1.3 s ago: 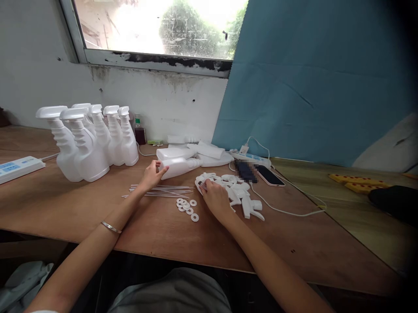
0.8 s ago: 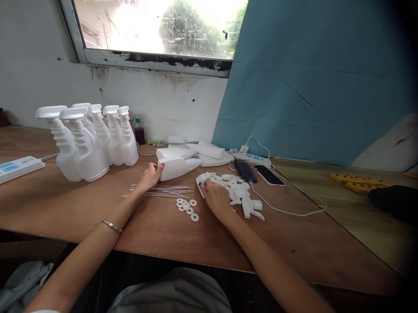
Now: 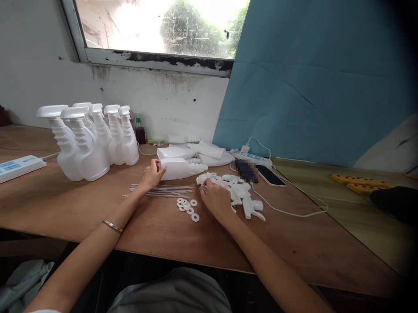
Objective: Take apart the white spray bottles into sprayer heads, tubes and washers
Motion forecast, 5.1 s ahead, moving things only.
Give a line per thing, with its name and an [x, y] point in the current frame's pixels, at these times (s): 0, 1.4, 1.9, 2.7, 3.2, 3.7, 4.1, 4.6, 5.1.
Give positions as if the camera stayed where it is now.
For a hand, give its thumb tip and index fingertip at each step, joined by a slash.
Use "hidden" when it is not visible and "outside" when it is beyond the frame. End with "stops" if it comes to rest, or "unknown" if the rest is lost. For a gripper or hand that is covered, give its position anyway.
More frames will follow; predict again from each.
left hand: [165, 166]/[160, 163] [178, 196]/[184, 186] [178, 192]/[182, 189] [178, 192]/[178, 193] [178, 193]/[176, 193] [178, 193]/[177, 193] [179, 194]/[178, 193] stops
right hand: [203, 187]/[207, 187] [204, 197]/[200, 193] [200, 198]/[199, 194] [200, 196]/[200, 201] [199, 197]/[197, 197] [199, 197]/[195, 193] [198, 196]/[192, 193] [198, 193]/[195, 189] [203, 189]/[204, 190]

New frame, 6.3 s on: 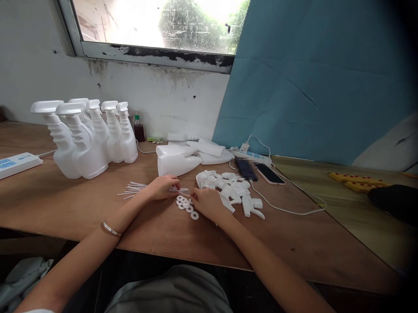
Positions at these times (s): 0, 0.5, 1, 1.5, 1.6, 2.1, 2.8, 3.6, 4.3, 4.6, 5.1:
left hand: [179, 193]/[178, 191] [179, 194]/[180, 192] [180, 194]/[182, 192] [181, 195]/[186, 192] [180, 195]/[187, 190] [181, 193]/[182, 189] [180, 193]/[181, 189] [180, 193]/[183, 191] [183, 187]/[181, 188] [183, 183]/[181, 185] [183, 183]/[178, 183]
right hand: [193, 195]/[194, 196] [192, 194]/[194, 195] [192, 194]/[194, 195] [192, 193]/[195, 194] [193, 193]/[196, 195] [196, 192]/[197, 194] [195, 194]/[192, 192] [191, 194]/[194, 194] [193, 186]/[194, 187] stops

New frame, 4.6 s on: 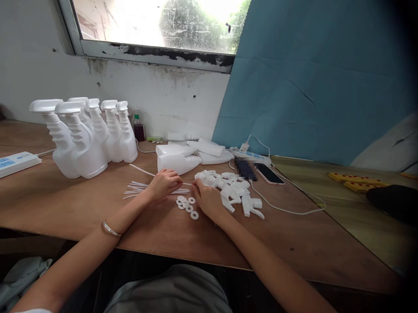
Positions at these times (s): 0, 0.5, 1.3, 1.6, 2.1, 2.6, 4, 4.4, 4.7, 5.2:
white spray bottle body: [129, 143] [129, 143] [129, 143] [129, 143] [129, 143] [129, 143] hidden [131, 141] [152, 137] [190, 166]
white trigger sprayer head: [123, 106] [123, 106] [123, 106] [123, 106] [123, 106] [123, 106] hidden [123, 105] [158, 90] [256, 162]
thin white dip tube: [161, 177] [160, 180] [166, 181] [165, 185] [164, 185] [163, 186] hidden hidden hidden hidden
left hand: [183, 183]/[181, 185] [183, 183]/[178, 183] [174, 183]/[174, 184] [176, 185]/[175, 186] [173, 184]/[173, 186] [171, 185]/[171, 187] unknown
right hand: [193, 186]/[194, 186] [193, 187]/[195, 189] [196, 187]/[197, 188] [195, 188]/[196, 189] [194, 189]/[195, 190] [194, 189]/[195, 190] [194, 189]/[195, 190] [194, 188]/[194, 190] [199, 178]/[203, 173] [225, 176]/[225, 161]

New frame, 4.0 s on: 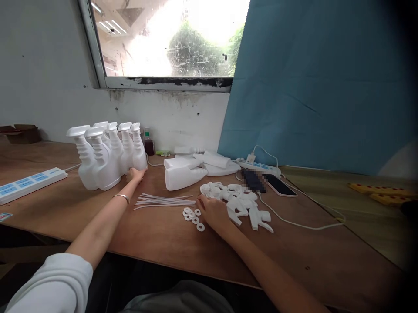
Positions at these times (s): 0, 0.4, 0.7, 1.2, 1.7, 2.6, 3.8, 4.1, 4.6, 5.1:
white spray bottle body: hidden [142, 156] [160, 153] [194, 178] [198, 189] [193, 176] [137, 164] [149, 166] [155, 169] [155, 170]
white trigger sprayer head: hidden [137, 126] [166, 114] [253, 174] [260, 185] [251, 185] [327, 189] [237, 206] [162, 237] [159, 226]
thin white dip tube: hidden hidden hidden hidden hidden hidden [261, 161] [241, 183] [209, 215] [211, 217]
right hand: [200, 200]/[201, 202] [200, 200]/[200, 202] [203, 190]/[207, 185] [225, 188]/[226, 173] [251, 171]/[240, 175] [240, 171]/[228, 170] [301, 169]/[294, 179] [211, 190]/[225, 195] [171, 221]/[178, 225] [172, 220]/[172, 219]

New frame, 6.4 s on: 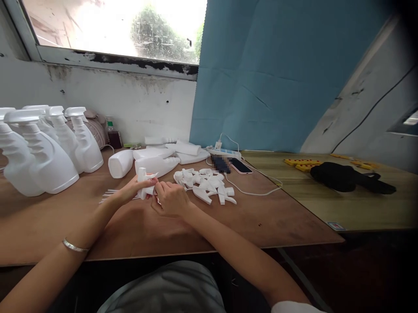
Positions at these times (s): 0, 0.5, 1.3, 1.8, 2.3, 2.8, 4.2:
white trigger sprayer head: [145, 183] [142, 185] [141, 185] [123, 179] [114, 179] [117, 185] [141, 180]
thin white dip tube: hidden hidden hidden hidden [138, 198] [140, 185] hidden
left hand: [156, 181]/[156, 186] [152, 189]/[153, 189] [150, 195]/[153, 188] [122, 174]/[130, 175] [105, 166]/[121, 178] [113, 176]/[124, 183] [146, 173]/[148, 175]
right hand: [154, 196]/[157, 189] [148, 199]/[154, 198] [150, 198]/[148, 200] [145, 206]/[154, 210] [145, 217]/[142, 221] [156, 183]/[156, 184] [172, 188]/[173, 187]

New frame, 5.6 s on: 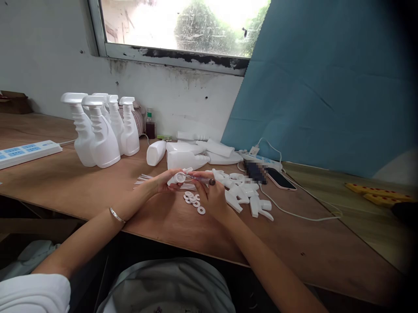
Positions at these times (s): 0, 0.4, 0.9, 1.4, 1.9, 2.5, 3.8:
slim metal screwdriver: [201, 179] [203, 178] [206, 171] [202, 171] [201, 174] stops
white ring washer: hidden hidden [182, 177] [180, 181] [182, 187] [184, 188] [185, 200]
left hand: [187, 172]/[183, 175] [185, 172]/[184, 178] [185, 172]/[185, 178] [186, 175]/[182, 180] [189, 181]/[187, 185] [189, 179]/[185, 181] [186, 178]/[183, 178]
right hand: [195, 182]/[193, 176] [196, 179]/[194, 176] [202, 171]/[201, 170] [202, 170]/[201, 169] [197, 173]/[199, 173] [196, 173]/[199, 175] [197, 177]/[199, 179]

